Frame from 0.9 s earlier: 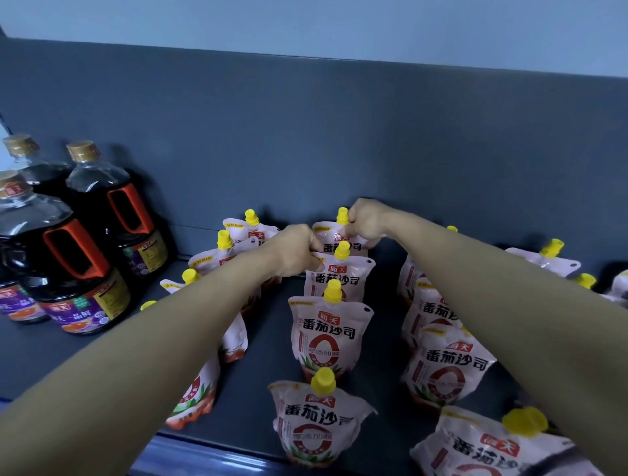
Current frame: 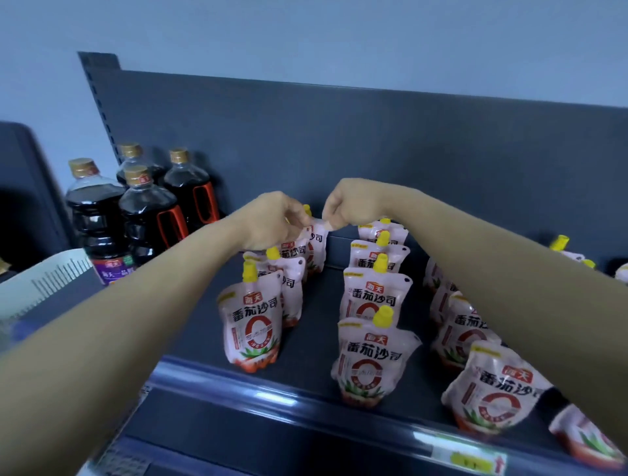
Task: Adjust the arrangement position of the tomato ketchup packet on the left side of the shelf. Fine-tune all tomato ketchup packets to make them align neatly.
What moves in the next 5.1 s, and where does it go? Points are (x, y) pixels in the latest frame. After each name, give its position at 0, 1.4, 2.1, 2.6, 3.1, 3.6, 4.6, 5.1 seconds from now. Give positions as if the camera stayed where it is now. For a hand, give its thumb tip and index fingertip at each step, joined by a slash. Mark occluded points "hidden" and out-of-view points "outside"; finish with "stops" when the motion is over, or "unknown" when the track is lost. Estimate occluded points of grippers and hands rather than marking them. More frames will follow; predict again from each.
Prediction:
pink ketchup pouch with yellow cap: (252, 319) (252, 319) (252, 319) (252, 319) (252, 319) (252, 319) (252, 319) (253, 332)
pink ketchup pouch with yellow cap: (285, 287) (272, 275) (279, 279) (274, 278) (269, 281) (269, 281) (269, 281) (278, 271)
pink ketchup pouch with yellow cap: (292, 250) (274, 244) (291, 248) (286, 245) (285, 247) (290, 251) (288, 245) (288, 245)
pink ketchup pouch with yellow cap: (313, 240) (292, 222) (292, 222) (292, 222) (305, 226) (307, 227) (298, 222) (298, 223)
left hand: (296, 232)/(310, 228) (215, 287)/(246, 284) (260, 265)/(265, 260) (262, 265)/(268, 264) (267, 229)/(271, 221) (277, 232)/(279, 237) (266, 215)/(267, 216) (251, 303)/(254, 304)
right hand: (332, 224)/(328, 224) (297, 263)/(295, 267) (294, 240)/(310, 238) (307, 236)/(307, 240) (308, 217)/(319, 204) (300, 206)/(305, 213) (320, 205)/(321, 209) (284, 266)/(283, 262)

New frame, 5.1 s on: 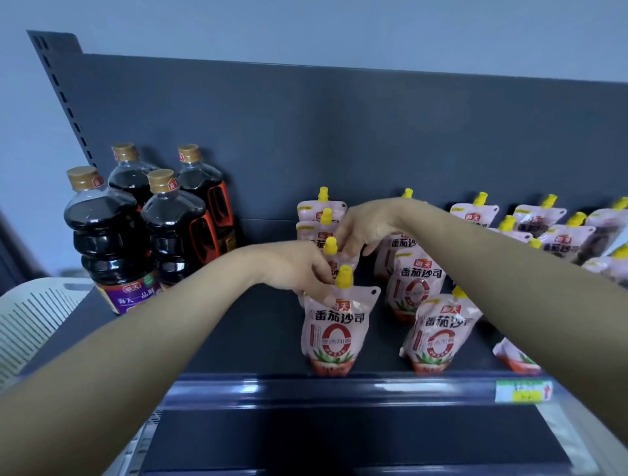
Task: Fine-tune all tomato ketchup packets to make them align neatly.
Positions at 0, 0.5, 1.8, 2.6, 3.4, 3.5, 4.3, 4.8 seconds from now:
pink ketchup pouch with yellow cap: (337, 327) (334, 326) (316, 313) stops
pink ketchup pouch with yellow cap: (441, 334) (441, 334) (449, 334) (462, 336) stops
pink ketchup pouch with yellow cap: (517, 355) (517, 355) (517, 355) (517, 355) (535, 330) (532, 329) (526, 335) (526, 335)
left hand: (338, 299)/(335, 300) (329, 297)/(326, 303) (418, 348)/(417, 339) (399, 336)/(403, 334) (511, 289)/(510, 287) (543, 285)/(537, 275) (590, 299)/(590, 298) outside
right hand: (342, 258)/(332, 254) (341, 259)/(336, 259) (452, 233)/(449, 233) (499, 284)/(471, 280) (588, 312)/(602, 313) (611, 304)/(586, 305) outside outside

